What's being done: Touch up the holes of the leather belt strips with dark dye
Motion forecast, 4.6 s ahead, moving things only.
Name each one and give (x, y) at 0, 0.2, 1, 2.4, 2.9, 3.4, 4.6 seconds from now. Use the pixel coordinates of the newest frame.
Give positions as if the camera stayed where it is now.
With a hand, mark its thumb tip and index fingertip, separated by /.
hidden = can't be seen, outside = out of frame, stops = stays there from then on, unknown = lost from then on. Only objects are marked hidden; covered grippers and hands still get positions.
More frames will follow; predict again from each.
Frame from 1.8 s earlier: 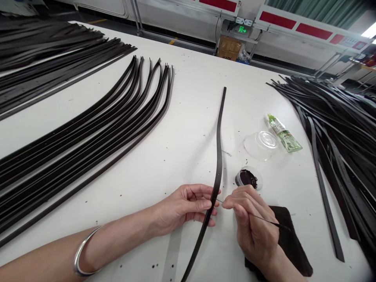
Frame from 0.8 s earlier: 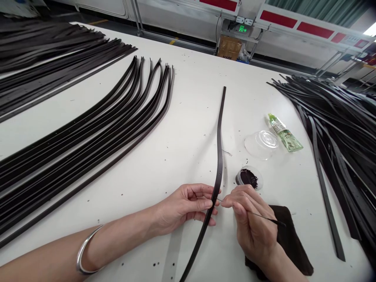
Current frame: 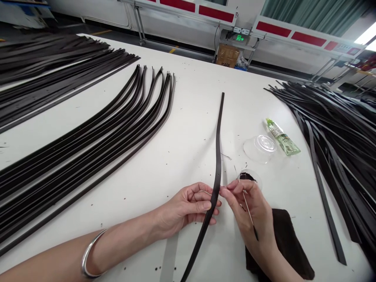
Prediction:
thin metal dye applicator: (247, 204) (253, 196) (270, 178) (257, 209) (254, 210) (251, 213) (251, 215)
left hand: (213, 206)/(215, 195) (216, 212)/(219, 203) (215, 201)/(216, 198) (214, 206)/(218, 200) (216, 208)/(220, 203) stops
right hand: (230, 195)/(237, 196) (229, 185)/(240, 185) (263, 175)/(257, 185) (248, 205)/(234, 211) (243, 206)/(231, 211) (239, 206)/(228, 213) (238, 208)/(225, 213)

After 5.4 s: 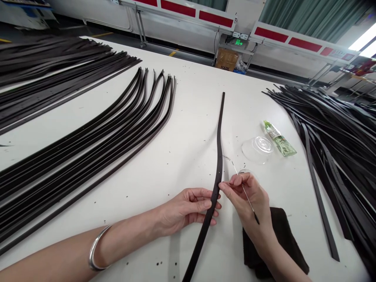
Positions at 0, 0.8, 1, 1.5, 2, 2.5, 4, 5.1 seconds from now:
thin metal dye applicator: (245, 192) (268, 176) (264, 176) (271, 177) (266, 188) (256, 210) (249, 213) (242, 199)
right hand: (224, 185)/(235, 184) (261, 172)/(255, 182) (257, 173)/(253, 182) (265, 174)/(256, 183) (265, 185)/(248, 195) (244, 206)/(232, 209) (237, 207)/(226, 213) (226, 193)/(233, 194)

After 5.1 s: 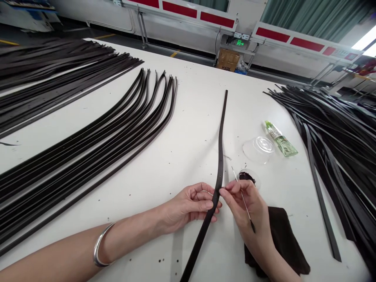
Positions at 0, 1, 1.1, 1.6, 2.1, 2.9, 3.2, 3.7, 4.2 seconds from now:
thin metal dye applicator: (243, 198) (266, 177) (264, 177) (285, 180) (265, 207) (252, 211) (250, 213) stops
right hand: (227, 192)/(234, 193) (259, 174)/(253, 184) (258, 174)/(252, 184) (283, 175)/(265, 185) (257, 202)/(241, 209) (240, 205)/(229, 211) stops

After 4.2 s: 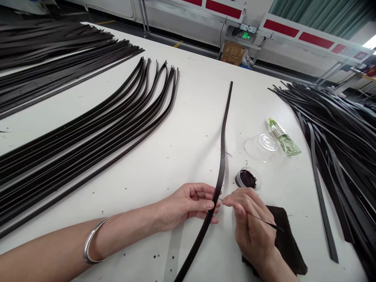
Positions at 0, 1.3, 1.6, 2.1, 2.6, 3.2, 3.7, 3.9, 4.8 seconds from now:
thin metal dye applicator: (250, 214) (261, 177) (281, 175) (265, 174) (278, 176) (270, 194) (257, 214) (254, 214) (250, 215)
right hand: (239, 206)/(228, 210) (256, 169)/(253, 160) (274, 171)/(262, 175) (258, 173)/(253, 182) (273, 172)/(260, 181) (267, 191)/(249, 199) (245, 207)/(232, 211) (243, 207)/(231, 213) (238, 208)/(228, 214)

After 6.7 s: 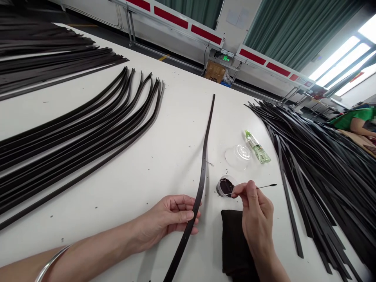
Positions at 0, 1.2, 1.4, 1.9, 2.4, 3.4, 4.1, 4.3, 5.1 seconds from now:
thin metal dye applicator: (250, 190) (228, 223) (227, 221) (226, 221) (226, 209) (245, 184) (257, 186) (246, 191) (234, 218)
right hand: (249, 186)/(236, 195) (218, 215)/(207, 224) (218, 214)/(207, 223) (217, 214)/(205, 221) (214, 201)/(216, 201) (240, 181)/(234, 191) (255, 182)/(241, 192) (251, 186)/(235, 197) (225, 213)/(213, 219)

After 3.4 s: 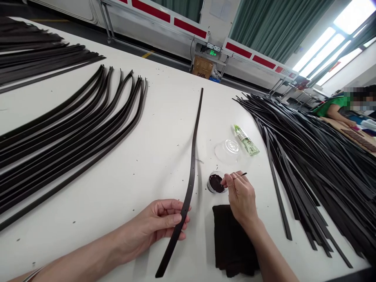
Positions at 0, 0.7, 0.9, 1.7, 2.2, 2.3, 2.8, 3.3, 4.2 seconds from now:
thin metal dye applicator: (233, 179) (244, 181) (233, 187) (220, 216) (215, 220) (216, 220) (215, 219) (216, 220) (214, 223)
right hand: (228, 178)/(224, 187) (242, 177)/(229, 187) (238, 181)/(223, 194) (211, 212)/(200, 220) (206, 214)/(195, 223) (206, 214)/(196, 224) (207, 215)/(196, 225) stops

